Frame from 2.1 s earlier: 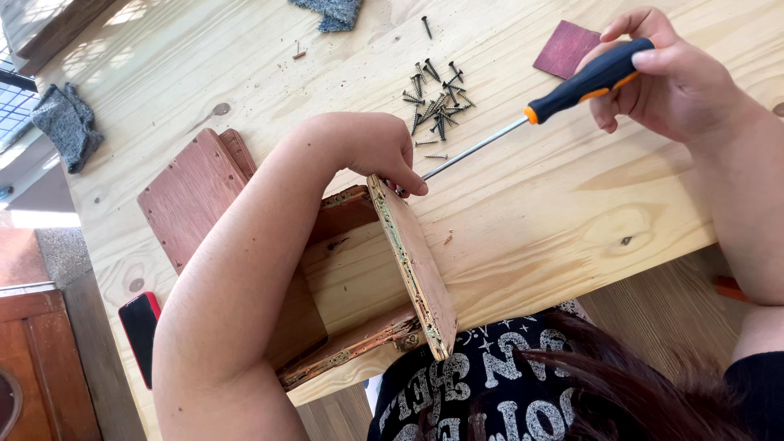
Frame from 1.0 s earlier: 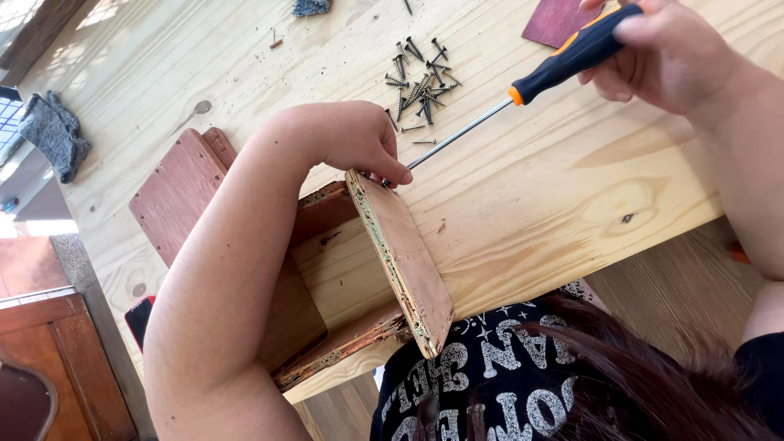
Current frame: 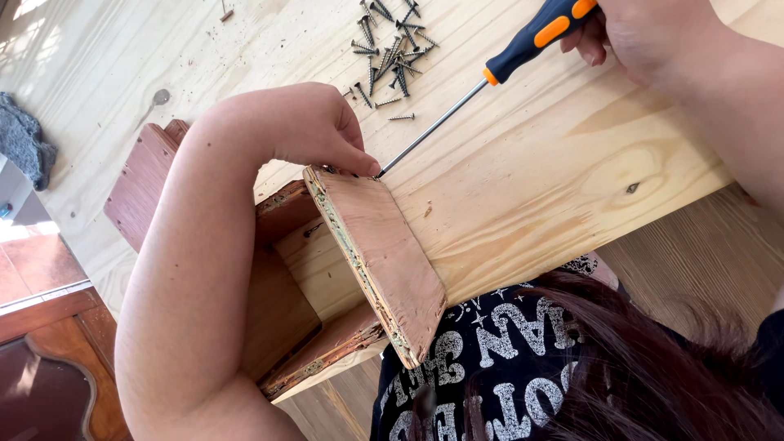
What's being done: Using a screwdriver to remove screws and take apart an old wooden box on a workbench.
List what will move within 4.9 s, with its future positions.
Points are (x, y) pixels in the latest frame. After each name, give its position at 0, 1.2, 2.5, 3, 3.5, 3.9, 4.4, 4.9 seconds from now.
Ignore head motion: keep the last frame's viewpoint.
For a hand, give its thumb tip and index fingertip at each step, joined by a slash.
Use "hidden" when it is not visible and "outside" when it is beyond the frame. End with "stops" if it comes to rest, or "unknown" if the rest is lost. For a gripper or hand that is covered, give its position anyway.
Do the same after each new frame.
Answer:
left hand: (375, 172)/(342, 174) (381, 176)/(340, 171) (383, 174)/(346, 166) (369, 176)/(352, 169) (373, 177)/(353, 172) (373, 173)/(367, 171) (410, 149)/(407, 158) (430, 135)/(400, 169)
right hand: outside/(574, 15) (589, 5)/(578, 24) outside/(558, 3) unknown

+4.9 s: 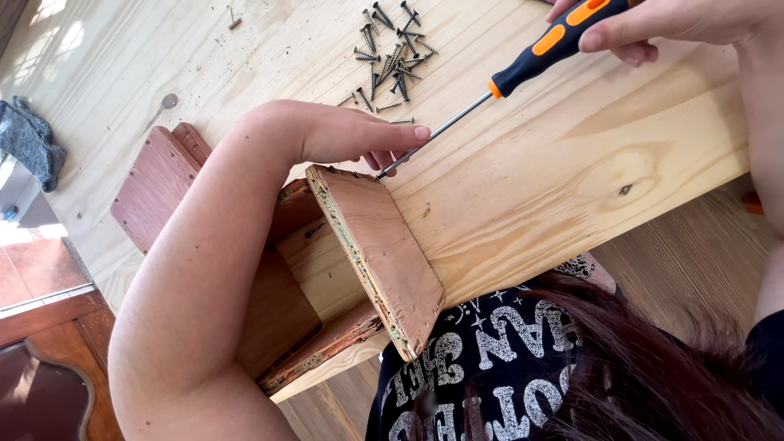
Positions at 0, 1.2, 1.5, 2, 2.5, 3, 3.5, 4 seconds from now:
right hand: (582, 43)/(547, 29) (582, 18)/(566, 49) (587, 14)/(539, 20) (606, 30)/(543, 42) (580, 34)/(539, 23) (577, 25)/(545, 32) (569, 13)/(554, 44) (575, 28)/(575, 56)

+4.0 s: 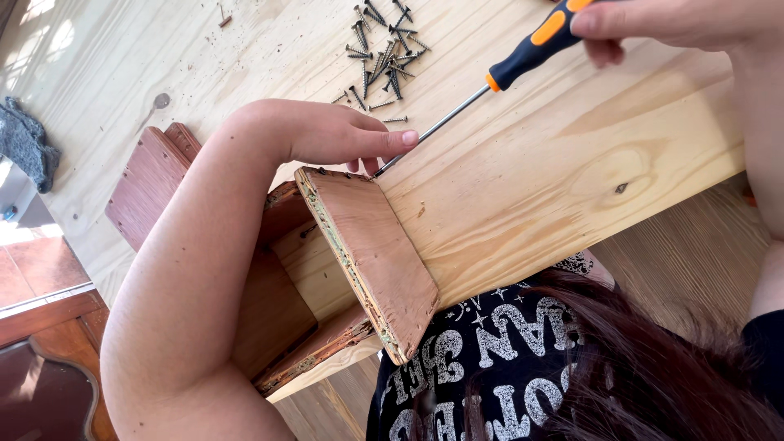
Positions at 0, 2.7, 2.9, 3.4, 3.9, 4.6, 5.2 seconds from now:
black and orange screwdriver: (506, 72) (509, 34) (519, 30) (527, 20) (523, 24) (517, 31) (512, 38)
left hand: (418, 139)/(385, 172) (376, 174)/(379, 177) (373, 178)/(379, 178) (371, 175)/(367, 180) (372, 171)/(367, 174) (374, 174)/(363, 172) (398, 161)/(381, 155)
right hand: (575, 20)/(575, 49) outside outside outside outside outside outside

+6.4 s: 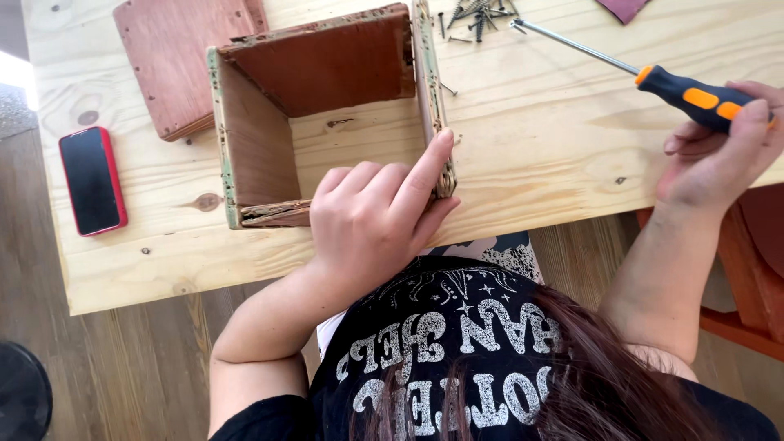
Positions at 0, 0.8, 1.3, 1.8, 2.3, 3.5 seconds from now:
black and orange screwdriver: (659, 83) (572, 133) (572, 133) (572, 133) (565, 131) (632, 91)
open wooden box: (333, 123) (347, 126) (343, 133) (329, 128) (294, 138) (361, 120)
left hand: (456, 190)/(445, 136) (469, 205)/(463, 164) (434, 212)/(432, 163) (397, 233)/(409, 177) (316, 95)/(286, 21) (404, 68)/outside
right hand: (758, 107)/(734, 92) (650, 147)/(670, 128) (461, 211)/(481, 154) (467, 218)/(472, 178) (569, 158)/(594, 121) (668, 110)/(692, 102)

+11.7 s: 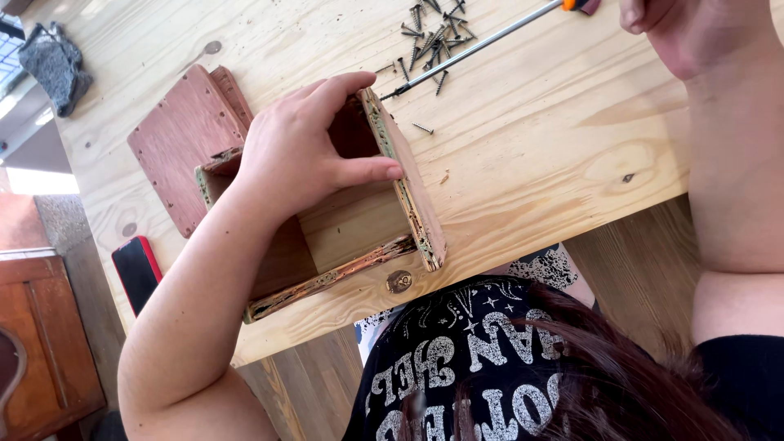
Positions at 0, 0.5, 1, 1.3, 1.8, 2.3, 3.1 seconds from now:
black and orange screwdriver: hidden (604, 1) outside outside outside (604, 7) (586, 37)
small dark screw: hidden (423, 83) hidden hidden hidden (402, 103) (386, 107)
left hand: (401, 171)/(369, 77) (412, 175)/(380, 85) (399, 89)/(378, 122) (395, 104)/(376, 108) (390, 101)/(373, 107) (394, 111)/(368, 104) (392, 101)/(322, 114)

